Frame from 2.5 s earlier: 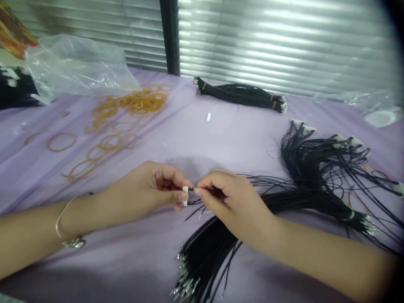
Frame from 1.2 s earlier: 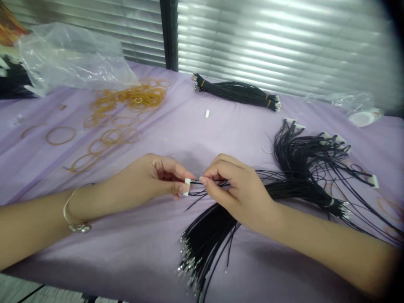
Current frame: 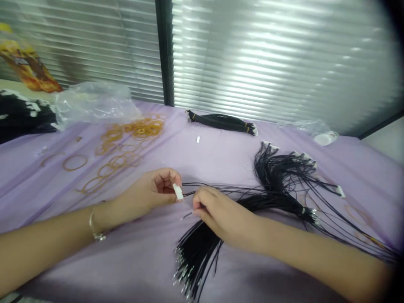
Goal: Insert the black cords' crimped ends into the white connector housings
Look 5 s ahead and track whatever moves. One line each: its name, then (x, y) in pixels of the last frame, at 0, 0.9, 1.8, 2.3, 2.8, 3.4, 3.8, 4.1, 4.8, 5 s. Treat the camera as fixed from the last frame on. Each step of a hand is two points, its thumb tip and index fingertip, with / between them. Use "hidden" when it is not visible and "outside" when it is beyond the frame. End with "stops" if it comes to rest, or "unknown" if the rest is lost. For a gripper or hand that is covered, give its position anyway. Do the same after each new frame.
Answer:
white connector housing: (178, 192) (181, 202) (181, 196) (180, 200) (181, 202) (181, 203) (181, 203) (181, 203) stops
black crimped cords: (234, 189) (233, 191) (214, 194) (220, 211) (212, 212) (213, 211) (209, 212) (210, 215) (217, 196) (219, 194)
left hand: (184, 199)/(178, 190) (188, 209)/(189, 208) (189, 206)/(186, 205) (186, 207)/(186, 208) (189, 210)/(189, 207) (186, 211)/(189, 209) (188, 212)/(192, 209) (188, 212)/(191, 210) (187, 205)/(189, 207) (187, 205)/(189, 207)
right hand: (198, 212)/(196, 214) (199, 214)/(202, 219) (208, 227)/(198, 221) (201, 214)/(197, 216) (196, 210)/(197, 217) (196, 211)/(198, 219) (193, 212)/(194, 220) (191, 211)/(191, 221) (193, 235)/(191, 238) (193, 230)/(192, 235)

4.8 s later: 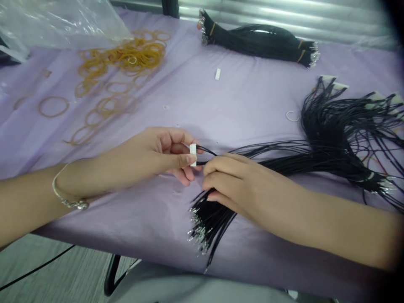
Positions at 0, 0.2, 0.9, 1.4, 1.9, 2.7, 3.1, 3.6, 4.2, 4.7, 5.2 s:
white connector housing: (193, 154) (192, 154) (192, 157) (192, 158) (191, 151) (192, 157) (193, 157) (194, 157) (197, 163) (197, 165) (199, 173)
black crimped cords: (249, 149) (253, 147) (278, 142) (266, 146) (257, 145) (285, 138) (283, 138) (286, 139) (281, 142) (287, 140) (285, 142)
left hand: (202, 160)/(205, 162) (202, 160)/(205, 162) (199, 164)/(204, 161) (201, 165)/(204, 161) (197, 157)/(198, 148) (201, 154)/(198, 156) (202, 155)/(200, 155) (202, 157)/(199, 157) (204, 164)/(202, 164) (203, 168)/(206, 169) (201, 175)/(201, 175)
right hand: (210, 193)/(206, 194) (210, 190)/(208, 193) (216, 166)/(213, 171) (209, 167)/(207, 169) (209, 187)/(207, 191) (217, 149)/(222, 160) (217, 154)/(219, 161) (217, 149)/(222, 157) (215, 158)/(212, 165) (215, 163)/(213, 167) (208, 163)/(208, 164)

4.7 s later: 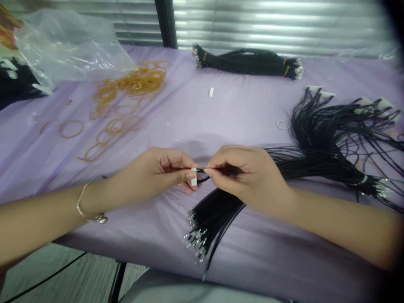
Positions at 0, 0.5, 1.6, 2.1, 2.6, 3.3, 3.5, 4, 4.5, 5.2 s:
white connector housing: (194, 177) (196, 184) (192, 173) (192, 174) (194, 177) (192, 176) (192, 175) (192, 177) (192, 179) (196, 146)
black crimped cords: (270, 151) (270, 153) (286, 152) (279, 151) (271, 152) (251, 156) (237, 169) (267, 153) stops
left hand: (199, 179)/(203, 180) (198, 186)/(198, 186) (196, 171)/(202, 175) (198, 173)/(202, 177) (199, 176)/(202, 177) (198, 173)/(202, 178) (197, 172)/(202, 179) (198, 174)/(205, 178) (196, 178)/(203, 183) (189, 158)/(196, 145)
right hand: (210, 174)/(208, 178) (204, 175)/(204, 175) (219, 165)/(221, 166) (214, 170)/(212, 168) (213, 171)/(211, 172) (220, 210)/(215, 192) (232, 178)/(229, 183) (214, 178)/(223, 185) (209, 179)/(216, 185) (218, 160)/(225, 164)

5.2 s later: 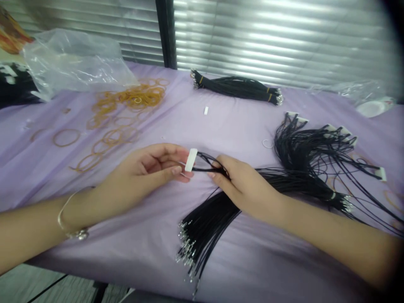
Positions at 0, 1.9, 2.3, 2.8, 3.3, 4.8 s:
white connector housing: (206, 110) (206, 110) (196, 109) (179, 154) (176, 163) (179, 173)
right hand: (210, 174)/(217, 178) (260, 109)/(250, 106) (197, 113)/(197, 114) (177, 166)/(185, 167) (197, 212)/(202, 217) (198, 180)/(201, 188)

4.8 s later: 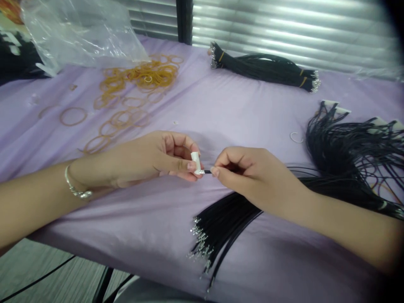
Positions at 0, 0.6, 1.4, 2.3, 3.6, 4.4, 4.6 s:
black crimped cords: (235, 170) (233, 172) (231, 175) (231, 176) (241, 176) (242, 167) (242, 168)
left hand: (200, 171)/(201, 162) (200, 172)/(200, 163) (203, 173)/(204, 166) (203, 176)/(204, 170) (203, 168)/(200, 159) (204, 173)/(204, 169) (203, 173)/(204, 170)
right hand: (217, 173)/(219, 181) (215, 175)/(219, 183) (213, 174)/(212, 182) (214, 175)/(215, 181) (222, 178)/(219, 183) (219, 164)/(216, 171) (222, 164)/(222, 171)

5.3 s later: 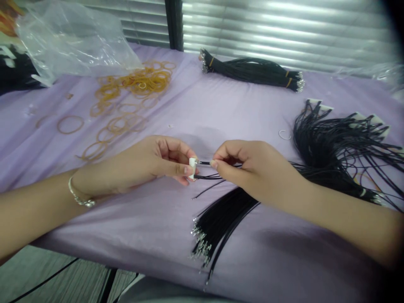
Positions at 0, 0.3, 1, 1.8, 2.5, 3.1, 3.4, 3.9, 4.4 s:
black crimped cords: (235, 167) (236, 168) (235, 171) (226, 171) (232, 172) (228, 175) (224, 174) (221, 176) (204, 168)
right hand: (217, 165)/(216, 172) (217, 168)/(216, 175) (215, 170)/(215, 176) (210, 170)/(210, 177) (217, 171)/(216, 174) (213, 169)/(214, 174) (209, 168)/(210, 171) (207, 171)/(209, 174) (215, 186)/(202, 179)

